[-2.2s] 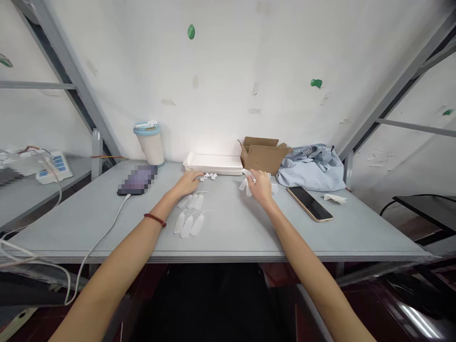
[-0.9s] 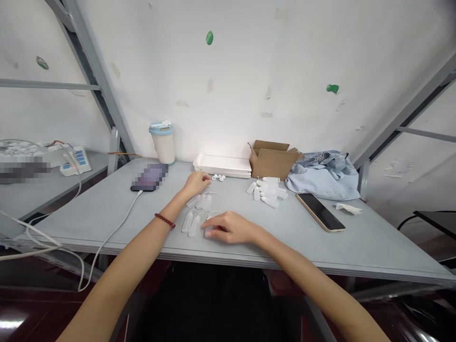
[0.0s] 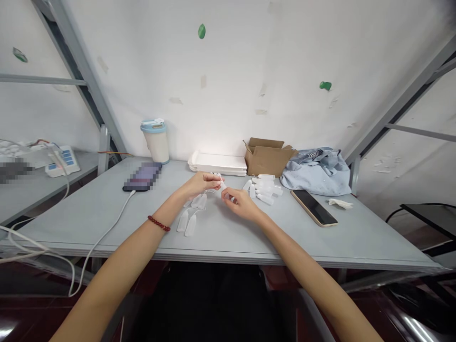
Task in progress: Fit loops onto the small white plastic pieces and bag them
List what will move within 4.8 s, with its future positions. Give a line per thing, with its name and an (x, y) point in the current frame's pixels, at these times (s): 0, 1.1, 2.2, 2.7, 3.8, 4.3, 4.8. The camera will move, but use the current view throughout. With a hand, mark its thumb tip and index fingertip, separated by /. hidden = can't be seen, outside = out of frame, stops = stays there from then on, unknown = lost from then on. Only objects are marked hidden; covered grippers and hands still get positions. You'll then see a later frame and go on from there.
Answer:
left hand: (223, 185)/(224, 185) (226, 186)/(224, 184) (228, 188)/(223, 192) (227, 183)/(222, 189) (228, 183)/(224, 190) (228, 184)/(223, 194) (230, 191)/(218, 198)
right hand: (227, 201)/(222, 202) (229, 187)/(231, 189) (229, 188)/(231, 189) (228, 190)/(227, 187) (232, 181)/(233, 194) (230, 187)/(226, 189) (232, 184)/(240, 194)

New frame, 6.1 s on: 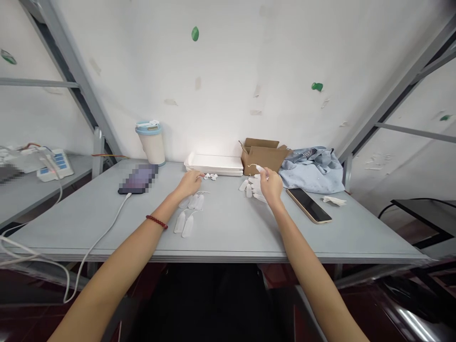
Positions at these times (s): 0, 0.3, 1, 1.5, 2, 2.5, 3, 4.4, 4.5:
translucent white plastic tag with loop: (199, 201) (199, 201) (199, 201) (206, 207) (216, 197) (216, 188) (217, 190) (220, 189) (220, 189)
left hand: (199, 178)/(206, 177) (203, 181)/(212, 179) (206, 183)/(209, 183) (205, 179)/(207, 179) (212, 178)/(210, 177) (219, 185)/(218, 185) (219, 189)/(218, 188) (222, 188)/(221, 188) (221, 186)/(219, 189)
right hand: (263, 170)/(261, 169) (262, 176)/(261, 172) (202, 214)/(197, 202) (207, 207)/(205, 203) (216, 198)/(214, 196) (223, 197)/(216, 200) (225, 199)/(217, 203) (223, 191)/(226, 189) (223, 191)/(226, 189)

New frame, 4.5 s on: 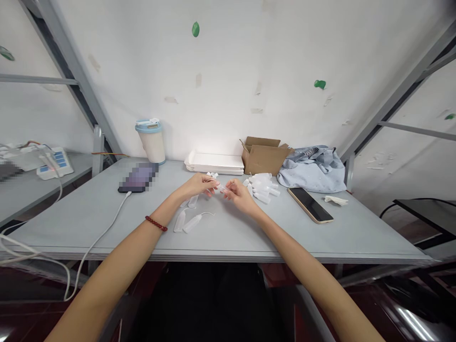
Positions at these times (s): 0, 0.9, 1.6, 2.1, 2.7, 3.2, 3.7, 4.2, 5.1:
translucent white plastic tag with loop: (221, 188) (223, 187) (224, 185) (223, 187) (225, 188) (227, 188) (253, 170) hidden hidden
translucent white plastic tag with loop: (192, 223) (192, 223) (192, 223) (192, 223) (192, 223) (192, 223) (192, 223) (192, 223) (199, 216)
left hand: (222, 185)/(220, 188) (223, 182)/(220, 187) (224, 185)/(222, 185) (224, 181)/(216, 190) (225, 186)/(220, 193) (226, 186)/(223, 191) (203, 178)/(208, 175) (212, 183)/(218, 180) (217, 185)/(219, 183)
right hand: (224, 190)/(227, 188) (227, 186)/(224, 190) (228, 182)/(233, 192) (223, 189)/(222, 189) (228, 181)/(235, 194) (229, 180)/(229, 192) (255, 170)/(253, 168) (213, 199)/(209, 190) (192, 231)/(197, 224)

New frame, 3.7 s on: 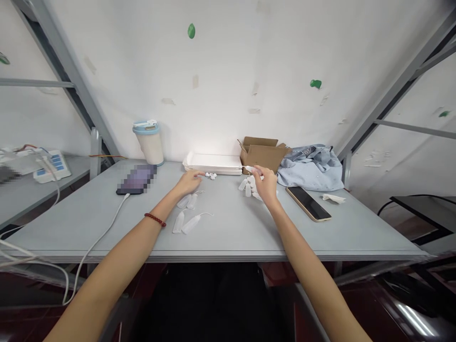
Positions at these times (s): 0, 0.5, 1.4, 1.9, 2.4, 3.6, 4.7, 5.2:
translucent white plastic tag with loop: (191, 224) (191, 224) (198, 216) (206, 206) (217, 186) (220, 182) (223, 184) (223, 185)
left hand: (201, 178)/(207, 176) (211, 184)/(217, 180) (216, 185)/(218, 183) (214, 175)/(215, 177) (212, 173)/(206, 176) (218, 177)/(216, 180) (220, 185)/(218, 181) (222, 178)/(216, 190)
right hand: (253, 169)/(252, 168) (211, 199)/(208, 191) (191, 232)/(197, 225) (200, 219)/(203, 214) (215, 195)/(212, 192) (227, 183)/(226, 183) (228, 180)/(229, 183) (227, 179)/(229, 183)

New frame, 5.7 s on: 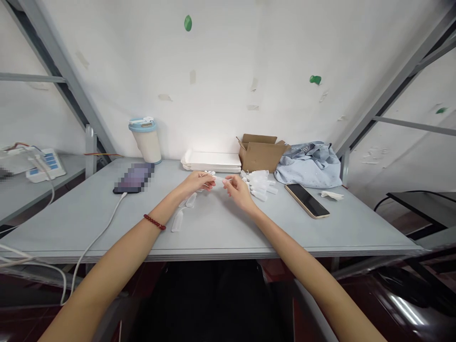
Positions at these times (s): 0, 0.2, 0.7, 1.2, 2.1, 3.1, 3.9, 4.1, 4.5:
translucent white plastic tag with loop: (219, 181) (220, 182) (221, 180) (221, 286) hidden (221, 182) (221, 181) (222, 182) (225, 186)
left hand: (218, 178)/(215, 184) (220, 175)/(215, 186) (221, 182)/(216, 183) (213, 176)/(211, 180) (216, 298)/(220, 297) (223, 177)/(215, 187) (223, 176)/(217, 187) (223, 180)/(220, 187) (224, 185)/(221, 191)
right hand: (224, 180)/(226, 181) (224, 182)/(221, 181) (227, 178)/(228, 189) (237, 173)/(236, 182) (232, 176)/(231, 186) (225, 182)/(224, 179) (224, 183)/(221, 180) (225, 182)/(222, 182) (227, 178)/(235, 189)

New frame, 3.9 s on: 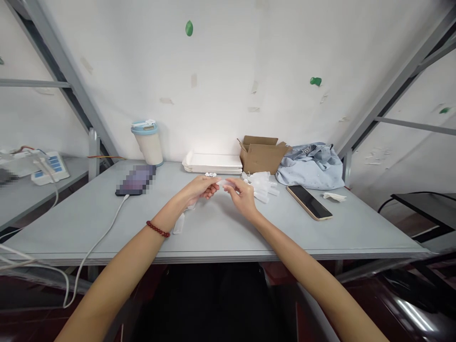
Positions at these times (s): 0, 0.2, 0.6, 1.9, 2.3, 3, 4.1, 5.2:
translucent white plastic tag with loop: (222, 183) (223, 184) (226, 188) (249, 179) hidden hidden hidden hidden
translucent white plastic tag with loop: (192, 202) (192, 202) (192, 202) (192, 202) (192, 202) (193, 202) (208, 187) (210, 185)
left hand: (224, 178)/(218, 189) (224, 182)/(221, 189) (226, 187)/(222, 193) (202, 183)/(212, 179) (197, 180)/(202, 179) (200, 182)/(201, 180) (205, 177)/(205, 175) (209, 174)/(209, 174)
right hand: (225, 185)/(222, 182) (227, 184)/(223, 184) (228, 180)/(236, 191) (247, 178)/(247, 177) (243, 180)/(239, 178) (190, 211)/(197, 195) (208, 197)/(206, 179) (208, 194)/(205, 178)

